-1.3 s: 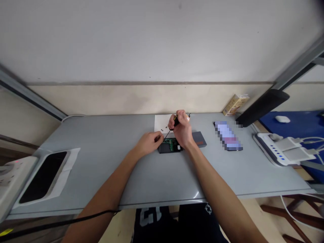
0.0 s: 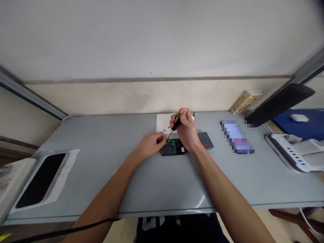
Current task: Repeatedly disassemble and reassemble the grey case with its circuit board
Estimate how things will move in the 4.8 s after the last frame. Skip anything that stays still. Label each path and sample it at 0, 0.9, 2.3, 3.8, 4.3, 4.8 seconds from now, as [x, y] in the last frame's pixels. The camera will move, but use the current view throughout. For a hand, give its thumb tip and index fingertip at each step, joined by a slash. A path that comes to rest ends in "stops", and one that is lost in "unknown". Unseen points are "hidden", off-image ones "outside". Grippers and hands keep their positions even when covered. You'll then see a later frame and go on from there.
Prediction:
right hand: [183, 110]/[181, 115] [191, 109]/[179, 120] [186, 110]/[180, 121] [187, 110]/[179, 122] [188, 110]/[180, 122] [190, 109]/[180, 123]

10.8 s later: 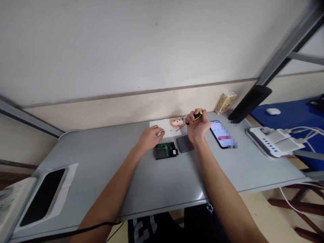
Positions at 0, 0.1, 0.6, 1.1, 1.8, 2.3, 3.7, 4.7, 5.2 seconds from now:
black and yellow screwdriver: [195, 117] [199, 118] [204, 117] [195, 144] [192, 146] stops
green circuit board: [169, 150] [169, 150] [169, 151] [165, 148] [174, 163] stops
grey case tray: [166, 151] [166, 151] [167, 152] [162, 149] [162, 152] [161, 149] stops
grey case cover with red logo: [186, 144] [186, 144] [186, 144] [187, 145] [182, 145] [180, 145] stops
left hand: [163, 134]/[164, 134] [167, 131]/[168, 132] [173, 161]/[173, 143] [167, 155]/[167, 138] [165, 155]/[167, 148] [152, 146]/[154, 146] [154, 151]/[156, 147] [154, 155]/[150, 141] [153, 155]/[150, 147]
right hand: [206, 108]/[198, 115] [209, 108]/[202, 115] [209, 109]/[199, 118] [191, 144]/[189, 140] [187, 146]/[184, 143] [187, 145]/[183, 143] stops

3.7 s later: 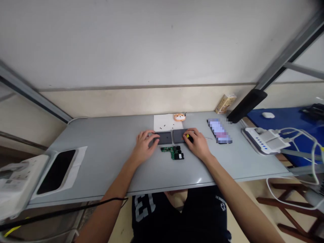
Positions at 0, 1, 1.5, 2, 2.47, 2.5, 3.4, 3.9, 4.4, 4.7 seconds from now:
left hand: [157, 140]/[159, 137] [156, 144]/[154, 132] [156, 144]/[153, 137] [156, 144]/[155, 132] stops

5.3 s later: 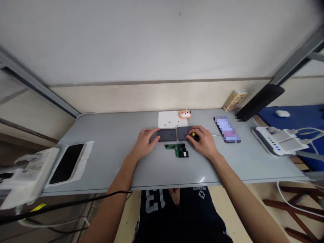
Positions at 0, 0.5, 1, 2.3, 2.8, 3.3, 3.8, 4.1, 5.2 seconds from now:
black and yellow screwdriver: [196, 136] [190, 153] [179, 133] [178, 137] [182, 133] [195, 122] [195, 113] [190, 115] [187, 120]
green circuit board: [179, 150] [177, 151] [171, 130] [170, 136] stops
left hand: [158, 137]/[160, 130] [155, 136]/[158, 129] [156, 136]/[159, 130] [156, 134]/[157, 129] [156, 134]/[157, 127] [171, 144]/[173, 127] [172, 140]/[175, 128] [172, 141]/[175, 129] [170, 134]/[172, 130]
right hand: [189, 136]/[189, 134] [181, 156]/[181, 148] [173, 139]/[173, 134] [171, 144]/[170, 132] [174, 135]/[173, 127] [189, 121]/[187, 116] [201, 104]/[197, 110] [193, 108]/[191, 112] [195, 111]/[188, 117]

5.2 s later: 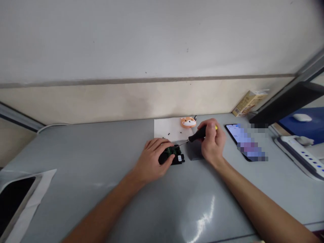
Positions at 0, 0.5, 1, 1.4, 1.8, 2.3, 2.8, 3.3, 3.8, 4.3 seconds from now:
black and yellow screwdriver: [198, 135] [197, 135] [197, 137] [194, 139] [192, 140] [192, 141] [188, 142] [190, 131] [194, 131] [196, 134]
left hand: [173, 154]/[175, 147] [170, 150]/[172, 151] [170, 152]/[172, 151] [176, 162]/[177, 144] [175, 162]/[178, 147] [175, 162]/[177, 153] [176, 161]/[176, 155] [176, 161]/[175, 158] [180, 161]/[177, 154] [178, 160]/[178, 154]
right hand: [211, 121]/[199, 130] [211, 122]/[198, 130] [209, 124]/[198, 132] [202, 126]/[195, 134] [198, 128]/[193, 135] [195, 132]/[193, 138] [187, 133]/[189, 139] [189, 119]/[185, 122] [193, 115]/[193, 123] [199, 111]/[193, 124]

